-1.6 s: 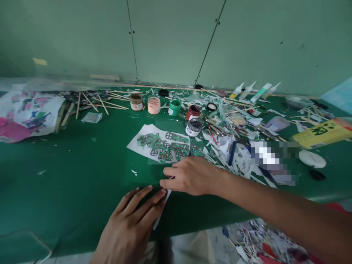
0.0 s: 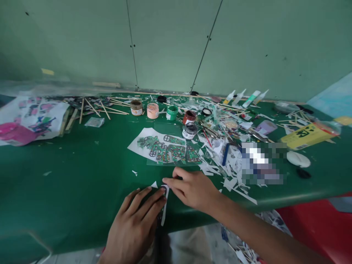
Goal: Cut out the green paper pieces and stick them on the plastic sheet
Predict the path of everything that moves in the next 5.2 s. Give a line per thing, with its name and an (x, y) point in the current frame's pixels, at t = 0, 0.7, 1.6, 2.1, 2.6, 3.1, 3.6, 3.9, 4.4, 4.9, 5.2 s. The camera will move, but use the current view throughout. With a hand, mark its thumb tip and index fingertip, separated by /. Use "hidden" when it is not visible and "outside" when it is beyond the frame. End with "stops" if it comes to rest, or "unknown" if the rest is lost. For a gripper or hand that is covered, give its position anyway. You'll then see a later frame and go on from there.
left hand: (152, 207)/(166, 200) (154, 210)/(168, 195) (154, 208)/(168, 194) (153, 206)/(168, 195) (160, 206)/(170, 192) (160, 208)/(170, 193) stops
right hand: (171, 184)/(163, 182) (176, 186)/(161, 180) (187, 188)/(178, 182) (174, 173)/(170, 172) (173, 184)/(164, 179) (172, 184)/(164, 180) (171, 184)/(164, 180) (172, 184)/(165, 180) (175, 184)/(166, 180) (172, 184)/(166, 181) (176, 185)/(166, 180)

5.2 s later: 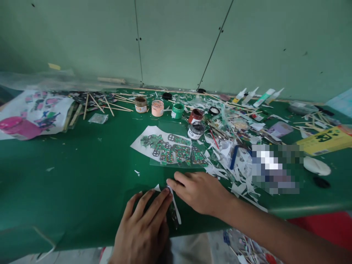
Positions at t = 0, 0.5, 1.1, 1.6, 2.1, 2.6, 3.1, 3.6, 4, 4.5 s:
green painted paper cutout: (172, 208) (172, 209) (174, 209) (174, 198) (174, 197) (172, 197) (174, 200) (192, 196) (208, 192) (203, 183)
white paper sheet with green drawings: (156, 144) (156, 144) (156, 144) (156, 144) (156, 144) (156, 144) (156, 144) (156, 144) (153, 141) (132, 162)
small dark pink craft knife: hidden hidden hidden (189, 176) hidden hidden hidden (207, 211) (235, 200) (228, 186)
white paper offcut strip: (177, 210) (177, 210) (195, 193) hidden hidden hidden (195, 188) stops
left hand: (161, 214)/(173, 197) (162, 212)/(174, 196) (161, 211)/(173, 197) (161, 211)/(174, 195) (162, 209)/(172, 193) (162, 210)/(171, 193) (160, 209)/(171, 193) (124, 180)/(130, 172) (161, 168)/(162, 144) (124, 159)/(125, 151)
right hand: (180, 188)/(169, 182) (185, 194)/(169, 180) (200, 180)/(193, 174) (187, 177)/(185, 172) (175, 185)/(173, 185) (176, 187)/(174, 189) (182, 196)/(182, 192) (212, 213)/(201, 209) (233, 191)/(217, 190) (221, 178)/(208, 175)

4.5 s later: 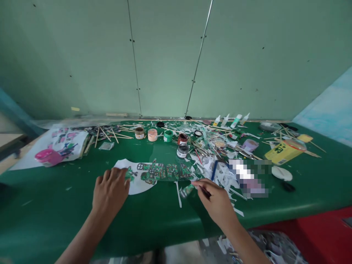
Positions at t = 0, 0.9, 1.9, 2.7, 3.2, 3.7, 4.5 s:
green painted paper cutout: (188, 191) (163, 158) (161, 159) (162, 162) (161, 158) stops
white paper sheet with green drawings: (135, 177) (131, 180) (131, 180) (131, 180) (131, 180) (133, 198) (143, 211)
green paper cutout with white border: hidden hidden hidden hidden hidden (151, 189) (164, 185)
left hand: (129, 176)/(129, 170) (150, 156)/(154, 153) (154, 165)/(161, 162) (155, 159)/(162, 154) (146, 153)/(153, 150) (131, 213)/(136, 204) (149, 212)/(145, 192)
right hand: (199, 185)/(191, 185) (161, 149)/(160, 150) (162, 149)/(161, 148) (165, 162)/(165, 169) (169, 158)/(167, 153) (164, 160)/(160, 157) (156, 193)/(153, 192)

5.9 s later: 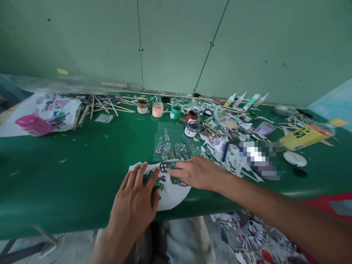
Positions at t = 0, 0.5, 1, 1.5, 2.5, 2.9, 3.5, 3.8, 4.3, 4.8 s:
white paper sheet with green drawings: (161, 187) (162, 186) (162, 184) (162, 184) (154, 189) (112, 166) stops
green paper cutout with white border: (171, 166) (170, 166) (171, 166) (171, 165) (174, 163) (180, 165) (178, 172) (182, 171) (185, 173) (185, 174)
small dark pink craft knife: hidden hidden hidden hidden hidden hidden hidden hidden (210, 194) (199, 208)
left hand: (155, 187)/(159, 169) (155, 188)/(159, 170) (154, 188)/(159, 170) (155, 188)/(159, 168) (145, 190)/(149, 168) (135, 166)/(146, 157) (187, 198)/(188, 179) (188, 194)/(189, 178) (187, 191)/(191, 176) (187, 191)/(192, 177)
right hand: (183, 173)/(169, 173) (185, 168)/(171, 171) (190, 167)/(179, 168) (196, 164)/(182, 167) (188, 173)/(180, 163) (197, 171)/(189, 162) (190, 173)/(179, 165) (193, 172)/(185, 162) (209, 199)/(208, 185) (199, 214)/(199, 198)

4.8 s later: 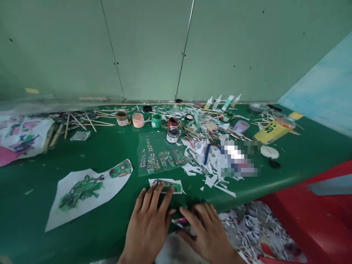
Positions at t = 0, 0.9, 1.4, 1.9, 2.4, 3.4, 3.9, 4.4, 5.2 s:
white paper sheet with green drawings: (87, 192) (87, 192) (87, 192) (87, 192) (87, 192) (87, 192) (87, 192) (87, 192) (148, 127)
green paper cutout with white border: (167, 186) (167, 188) (164, 187) (165, 187) (166, 187) (168, 188) (169, 188) (169, 188) (160, 187)
small dark pink craft knife: (182, 221) (179, 187) (170, 186) hidden hidden hidden (186, 196) (176, 160) (163, 115)
left hand: (170, 205)/(174, 188) (167, 204)/(171, 189) (166, 202)/(168, 189) (166, 201)/(167, 188) (166, 201)/(168, 188) (167, 201)/(171, 187) (166, 201)/(171, 187) (167, 202)/(171, 187) (158, 196)/(161, 186)
right hand: (183, 227)/(182, 210) (181, 184)/(171, 178) (174, 184)/(164, 176) (176, 186)/(166, 177) (181, 187)/(169, 177) (190, 191)/(175, 179) (193, 192)/(179, 180) (201, 194)/(185, 181) (157, 120)/(165, 119)

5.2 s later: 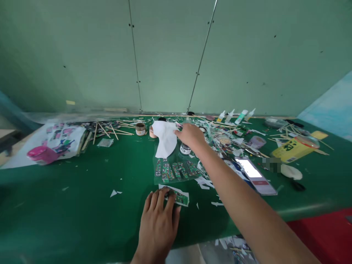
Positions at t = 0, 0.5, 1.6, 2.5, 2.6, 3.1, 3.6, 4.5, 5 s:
white paper sheet with green drawings: (166, 138) (165, 138) (142, 168) (149, 164) stops
green paper cutout with white border: (175, 196) (176, 196) (175, 195) (176, 202) (176, 202) (179, 204) stops
small dark pink craft knife: (179, 127) hidden (187, 144) (191, 188) (192, 188) (182, 195) hidden hidden hidden
left hand: (174, 205)/(177, 196) (171, 205)/(175, 193) (150, 181)/(149, 171) (179, 219)/(181, 209) (177, 217)/(181, 208) (180, 215)/(182, 205) (180, 220)/(184, 204) stops
right hand: (174, 132)/(181, 131) (173, 129)/(180, 125) (180, 147)/(182, 140) (188, 197)/(186, 190) (189, 196)/(187, 190) (189, 197)/(180, 190) (186, 198)/(176, 191) (191, 207)/(178, 191) (194, 204)/(183, 193)

